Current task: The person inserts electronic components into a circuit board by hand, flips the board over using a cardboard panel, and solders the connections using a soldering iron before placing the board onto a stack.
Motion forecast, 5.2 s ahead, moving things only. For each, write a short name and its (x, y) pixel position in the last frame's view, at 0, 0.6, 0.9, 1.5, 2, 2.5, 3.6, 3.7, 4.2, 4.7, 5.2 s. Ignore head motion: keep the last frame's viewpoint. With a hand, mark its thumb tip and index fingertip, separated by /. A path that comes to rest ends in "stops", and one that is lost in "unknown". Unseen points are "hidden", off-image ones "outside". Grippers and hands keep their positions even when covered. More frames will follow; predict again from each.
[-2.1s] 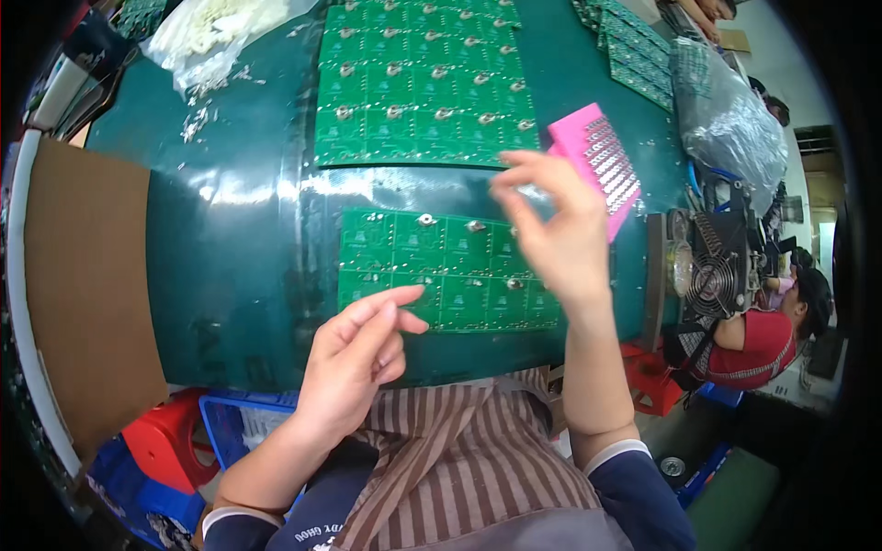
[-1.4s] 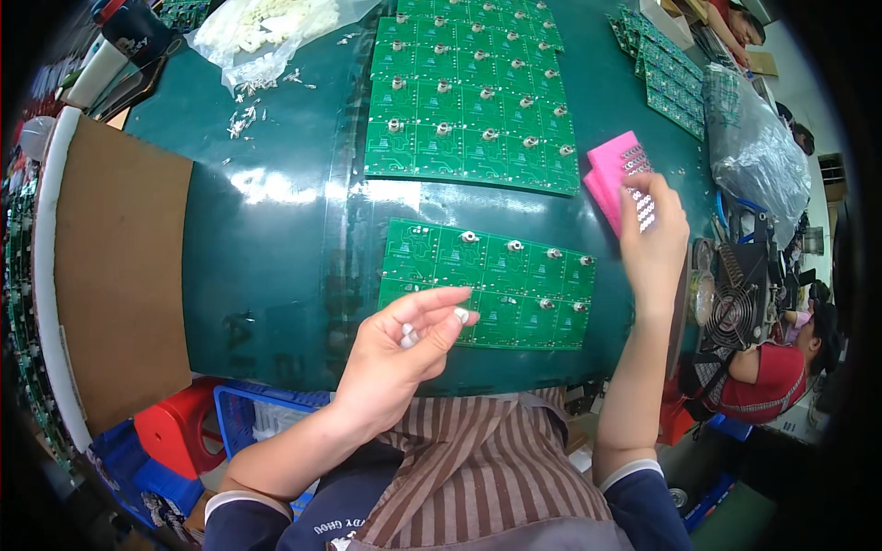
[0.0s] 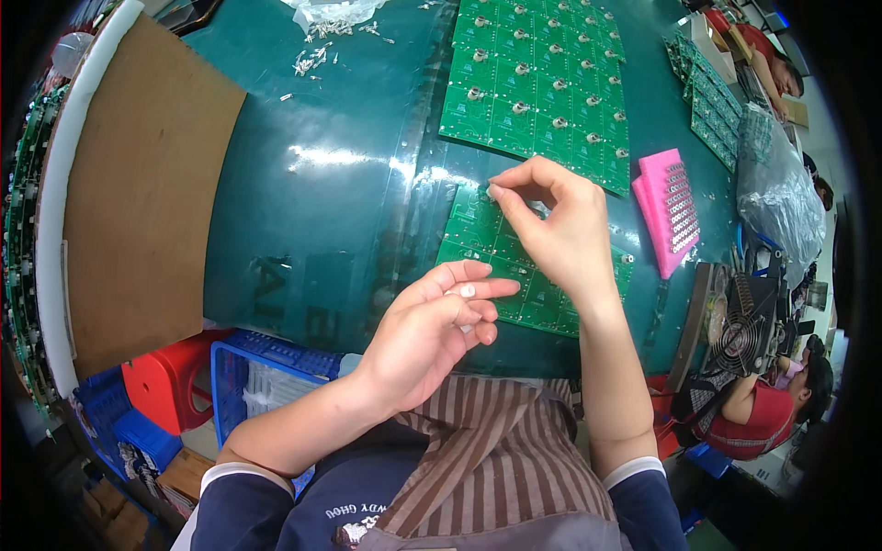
handful of white plastic spacers: (466, 296) (461, 306) (463, 311) (461, 310) (460, 309) (455, 316) (451, 338) stops
small metal component: hidden hidden hidden hidden hidden (519, 302) (474, 245) stops
left hand: (475, 303)/(489, 267) (461, 269)/(489, 261) (465, 266)/(491, 265) (474, 282)/(492, 264) (494, 291)/(509, 282) (500, 300)/(506, 276) (461, 294)/(484, 285) stops
right hand: (505, 190)/(504, 185) (499, 194)/(502, 191) (498, 195)/(504, 195) (662, 188)/(668, 185) (671, 206)/(675, 203) (522, 309)/(525, 296) (486, 244)/(491, 239) (485, 243)/(491, 238) (482, 244)/(489, 242) stops

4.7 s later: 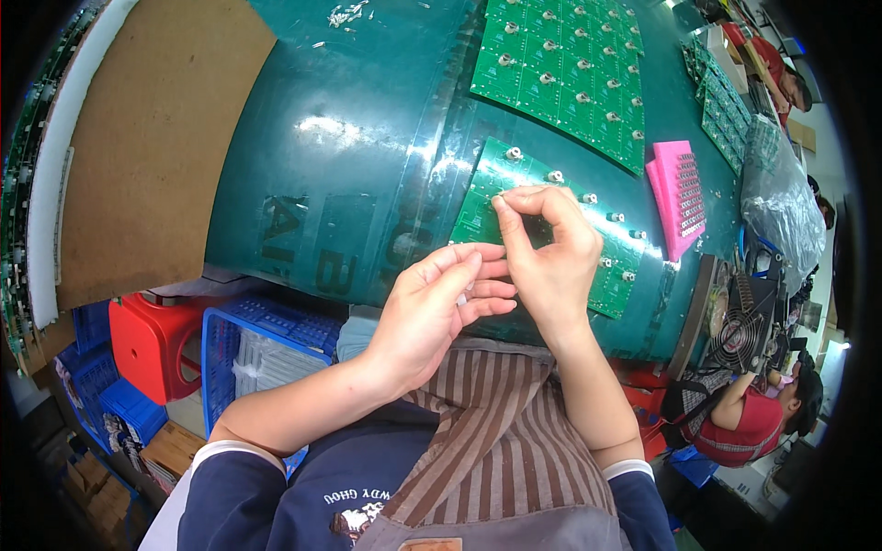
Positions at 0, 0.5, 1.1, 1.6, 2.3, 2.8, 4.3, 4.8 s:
handful of white plastic spacers: (462, 299) (462, 297) (462, 297) (473, 295) (490, 293) (483, 288) (477, 298) (484, 296)
small metal component: hidden hidden hidden hidden hidden (555, 277) (540, 224) (539, 225)
left hand: (476, 252)/(501, 249) (476, 250)/(500, 248) (473, 250)/(498, 250) (478, 260)/(501, 266) (531, 283)/(539, 280) (528, 280)/(537, 262) (494, 252)/(513, 249) (495, 251)/(513, 253)
right hand: (505, 205)/(516, 208) (506, 204)/(519, 204) (505, 205)/(517, 210) (517, 222)/(527, 217) (690, 206)/(693, 205) (549, 294)/(558, 280) (550, 227)/(555, 223) (541, 238)/(550, 236)

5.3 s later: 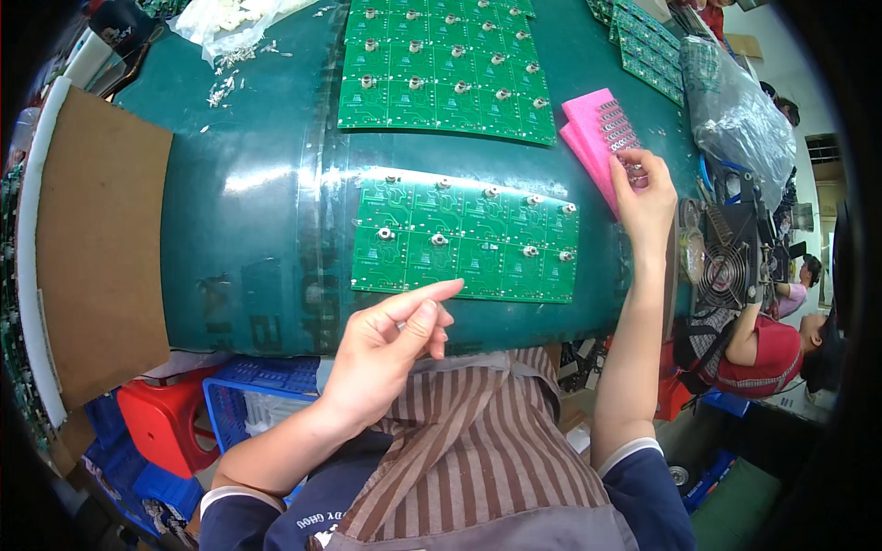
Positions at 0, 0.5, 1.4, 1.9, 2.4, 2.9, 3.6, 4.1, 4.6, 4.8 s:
brown cardboard panel with foam backing: (102, 241) (102, 241) (102, 241) (102, 241) (102, 241) (97, 256) (98, 260) (256, 251) (489, 220) (509, 163)
small metal component: hidden (548, 243) (503, 240) (492, 240) (495, 238) hidden hidden hidden hidden hidden
left hand: (432, 302)/(451, 281) (452, 295)/(465, 283) outside outside unknown
right hand: (616, 160)/(623, 157) (547, 249)/(549, 241) (513, 246)/(515, 237) (502, 238)/(504, 231) (504, 239)/(509, 233) (501, 244)/(507, 244) unknown

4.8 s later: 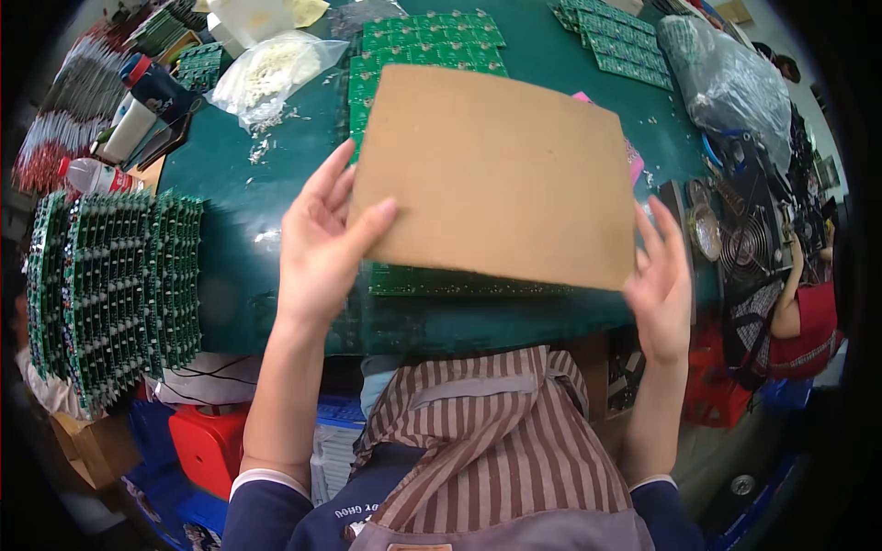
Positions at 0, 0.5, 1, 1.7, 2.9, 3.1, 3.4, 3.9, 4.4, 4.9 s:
green circuit board panel: (469, 281) (469, 281) (437, 295) (404, 310) (506, 293) (503, 288) (501, 287) (512, 282) stops
brown cardboard panel with foam backing: (496, 179) (471, 200) (469, 202) (439, 359) (543, 296) (542, 294) (542, 290) (550, 278) stops
pink foam pad holding metal components: (628, 154) (628, 154) (628, 154) (628, 154) (628, 154) (628, 154) (597, 125) stops
left hand: (396, 203)/(351, 146) (390, 243)/(352, 193) (381, 262)/(343, 209) (332, 369)/(325, 371) (436, 385)/(520, 308) (443, 370)/(524, 312) (437, 376)/(524, 316) (466, 355)/(524, 312) (364, 347)/(365, 327) (244, 348)/(232, 349)
right hand: (617, 276)/(648, 199) (565, 240)/(576, 197) (570, 259)/(595, 202) (539, 342)/(502, 307) (538, 275)/(535, 217) (564, 209)/(556, 184) (591, 168)/(596, 153) (727, 268)/(713, 263) (720, 255)/(719, 253) (762, 294)/(754, 283)

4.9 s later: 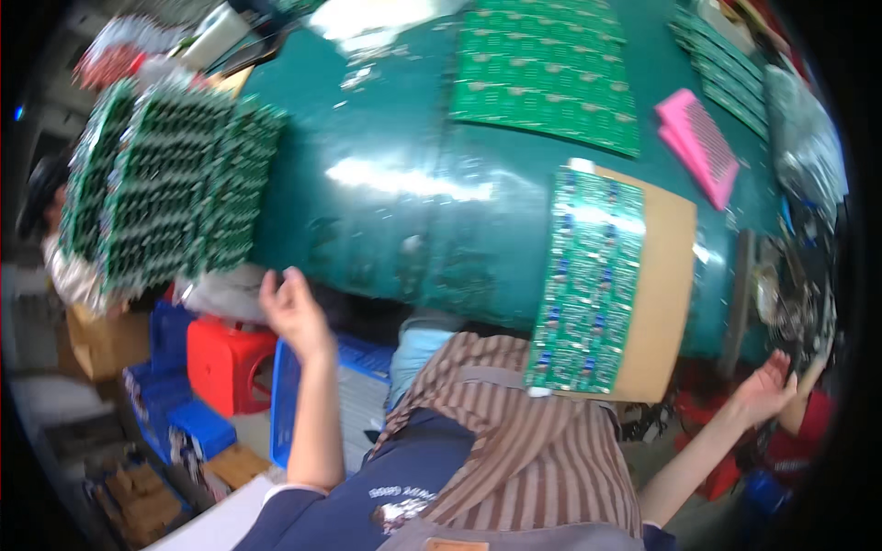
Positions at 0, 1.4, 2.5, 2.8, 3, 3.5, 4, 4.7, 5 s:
soldering iron: hidden (789, 359) (761, 361) (757, 364) (718, 315) (686, 288) (684, 285) (679, 286) (692, 309)
right hand: (790, 372)/(786, 358) (790, 342)/(786, 333) (762, 378)/(758, 336) (765, 345)/(761, 324) (719, 316)/(727, 301) (681, 289)/(695, 277) (678, 285)/(692, 275) (672, 290)/(690, 277) (688, 312)/(702, 300)

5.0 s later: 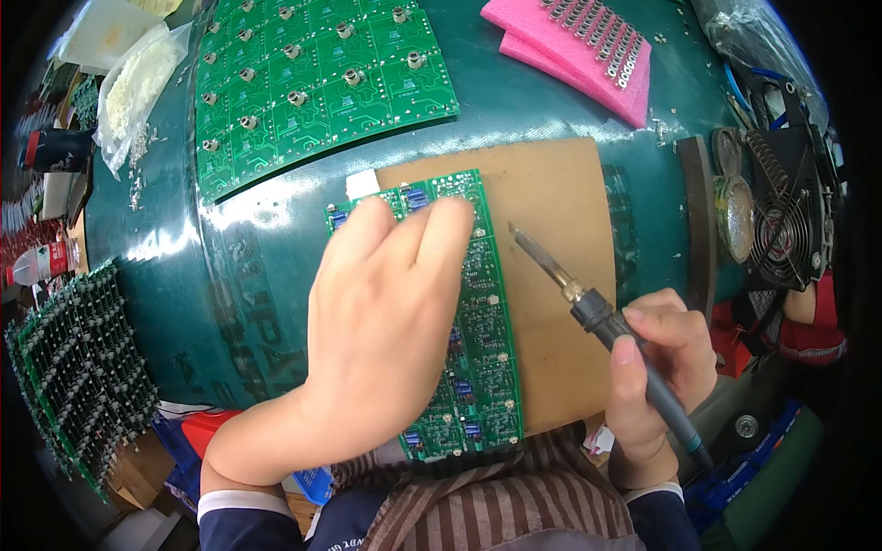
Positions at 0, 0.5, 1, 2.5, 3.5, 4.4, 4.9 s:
soldering iron: (615, 333) (587, 359) (586, 371) (581, 417) (735, 326) (581, 445) (578, 446)
thin solder wire: (479, 232) (484, 265) (488, 275) (494, 330) hidden (505, 375) (507, 368)
left hand: (426, 269)/(438, 247) (449, 296)/(455, 295) (457, 293)/(468, 278) (470, 349)/(481, 336) (470, 398)/(479, 383) (480, 394)/(483, 392) (474, 387)/(486, 384)
right hand: (609, 338)/(633, 316) (578, 370)/(604, 347) (576, 383)/(602, 359) (574, 425)/(596, 412) (739, 314)/(743, 309) (575, 451)/(596, 437) (570, 454)/(594, 438)

